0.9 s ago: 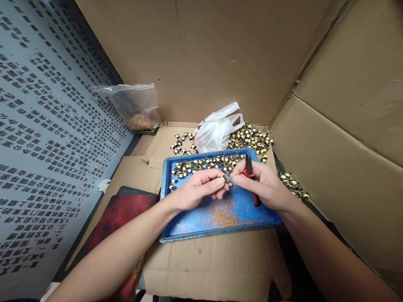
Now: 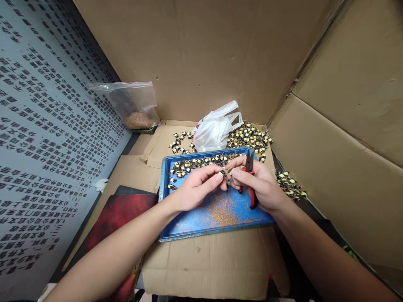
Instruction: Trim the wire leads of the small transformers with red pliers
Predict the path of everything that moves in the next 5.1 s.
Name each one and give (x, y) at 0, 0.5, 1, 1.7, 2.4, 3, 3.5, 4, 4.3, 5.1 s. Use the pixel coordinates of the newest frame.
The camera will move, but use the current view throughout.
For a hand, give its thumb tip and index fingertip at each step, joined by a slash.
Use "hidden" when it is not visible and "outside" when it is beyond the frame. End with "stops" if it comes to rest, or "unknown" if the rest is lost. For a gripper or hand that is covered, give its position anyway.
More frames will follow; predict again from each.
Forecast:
small yellow-and-black transformer: (224, 174) (223, 172) (223, 172) (223, 174) (222, 173) (229, 188) (220, 172) (221, 175) stops
left hand: (225, 176)/(228, 186) (225, 176)/(227, 185) (224, 175)/(227, 183) (226, 178)/(230, 179) (225, 176)/(227, 183) (232, 190)/(226, 200) (223, 174)/(223, 185) (225, 178)/(221, 189) (225, 180)/(214, 191) (224, 176)/(215, 188)
right hand: (231, 170)/(230, 170) (230, 170)/(232, 175) (230, 173)/(233, 171) (233, 169)/(235, 168) (236, 169)/(233, 167) (228, 176)/(231, 180) (227, 173)/(234, 180) (228, 175)/(229, 178) (230, 175)/(232, 180) (227, 176)/(229, 177)

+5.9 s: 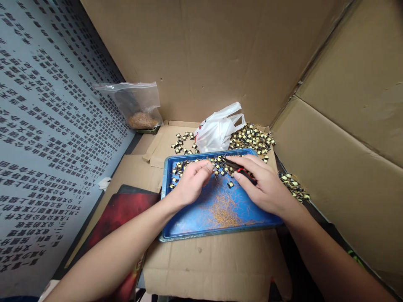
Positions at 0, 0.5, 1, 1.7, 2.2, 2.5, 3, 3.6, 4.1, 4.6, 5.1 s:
red-handled pliers: (242, 171) (240, 176) (240, 177) (240, 177) (239, 181) (239, 180) (239, 179) (240, 178) (241, 177) (242, 177) (239, 181)
small yellow-and-black transformer: (212, 167) (216, 171) (217, 170) (214, 171) (215, 176) (215, 175) (216, 176) (215, 174) (215, 173) (216, 171) (218, 175)
left hand: (215, 164)/(205, 180) (218, 169)/(206, 183) (220, 171)/(209, 185) (217, 171)/(206, 184) (219, 176)/(207, 186) (220, 176)/(206, 186) (218, 177)/(206, 187) (219, 178)/(206, 186) (219, 174)/(205, 185) (218, 173)/(206, 185) (222, 179)/(210, 188)
right hand: (236, 175)/(227, 161) (236, 179)/(225, 163) (234, 178)/(223, 163) (234, 181)/(223, 168) (234, 189)/(221, 176) (234, 191)/(221, 176) (235, 186)/(223, 173) (236, 183)/(225, 172) (239, 181)/(227, 170) (240, 181)/(229, 171) (236, 185)/(222, 175)

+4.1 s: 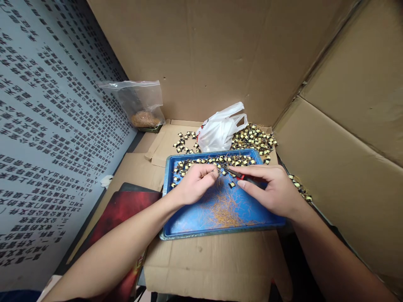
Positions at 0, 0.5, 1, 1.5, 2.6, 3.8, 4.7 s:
red-handled pliers: (243, 177) (244, 177) (240, 181) (248, 170) (239, 180) (243, 176) (242, 180)
small yellow-and-black transformer: (217, 172) (218, 170) (220, 175) (222, 176) (226, 185) (217, 169) (217, 167)
left hand: (221, 173)/(207, 184) (219, 172)/(208, 184) (224, 178)/(211, 188) (226, 179)/(211, 189) (232, 186)/(216, 196) (219, 171)/(206, 181) (217, 166)/(206, 179)
right hand: (240, 181)/(229, 169) (242, 181)/(231, 171) (238, 185)/(224, 174) (235, 173)/(231, 167) (228, 190)/(233, 186) (244, 182)/(234, 173) (244, 183)/(234, 176)

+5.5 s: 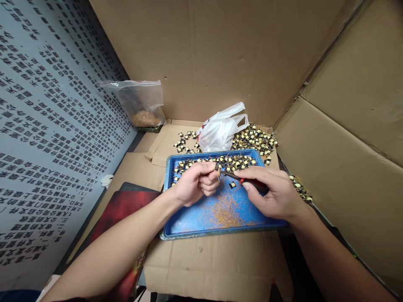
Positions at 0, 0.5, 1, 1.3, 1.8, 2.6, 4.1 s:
red-handled pliers: (243, 180) (245, 177) (243, 179) (245, 177) (247, 175) (251, 171) (243, 178)
small yellow-and-black transformer: (218, 167) (220, 170) (221, 173) (220, 171) (222, 171) (228, 177) (228, 184)
left hand: (217, 166)/(207, 180) (221, 173)/(205, 183) (224, 175)/(208, 186) (224, 173)/(210, 185) (224, 171)/(217, 186) (231, 178)/(226, 191) (232, 185)/(221, 197)
right hand: (246, 184)/(235, 176) (249, 180)/(237, 173) (248, 183)/(235, 174) (249, 182)/(238, 173) (250, 181)/(240, 172) (236, 173)/(237, 175) (230, 183)/(233, 184)

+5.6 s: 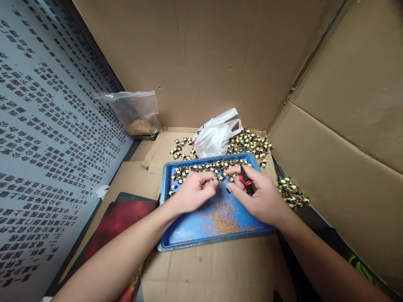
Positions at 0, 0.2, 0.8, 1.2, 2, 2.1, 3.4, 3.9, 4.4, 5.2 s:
small yellow-and-black transformer: (217, 181) (218, 186) (219, 182) (221, 182) (223, 184) (223, 184) (223, 183) (225, 182) (229, 183) (225, 187)
left hand: (218, 185)/(208, 192) (219, 190)/(209, 195) (221, 181)/(211, 193) (224, 182)/(213, 196) (225, 187)/(213, 196) (225, 186)/(213, 196) (226, 184)/(215, 196) (228, 183)/(224, 195) (232, 187)/(232, 207) (227, 188)/(223, 205)
right hand: (227, 184)/(224, 175) (223, 186)/(222, 186) (224, 182)/(226, 188) (224, 182)/(227, 188) (230, 184)/(230, 187) (230, 185)/(229, 188) (228, 183)/(229, 187) (232, 180)/(232, 181) (233, 180)/(232, 181) (228, 191)/(217, 173)

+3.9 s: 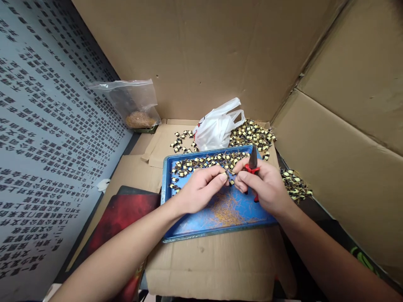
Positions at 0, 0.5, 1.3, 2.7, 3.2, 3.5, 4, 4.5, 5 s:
red-handled pliers: (253, 169) (251, 170) (245, 177) (244, 175) (246, 173) (244, 174) (241, 175) (243, 176) (238, 173)
left hand: (230, 176)/(225, 188) (235, 180)/(234, 199) (229, 181)/(225, 197) (226, 180)/(226, 191) (227, 176)/(222, 188) (228, 178)/(223, 190) (227, 179)/(221, 190) (229, 182)/(222, 192) (227, 183)/(225, 191)
right hand: (234, 173)/(234, 174) (235, 173)/(234, 174) (230, 183)/(219, 166) (229, 179)/(233, 184) (226, 177)/(229, 179) (226, 180)/(232, 184) (224, 183)/(232, 186) (224, 181)/(232, 185) (221, 181)/(228, 185)

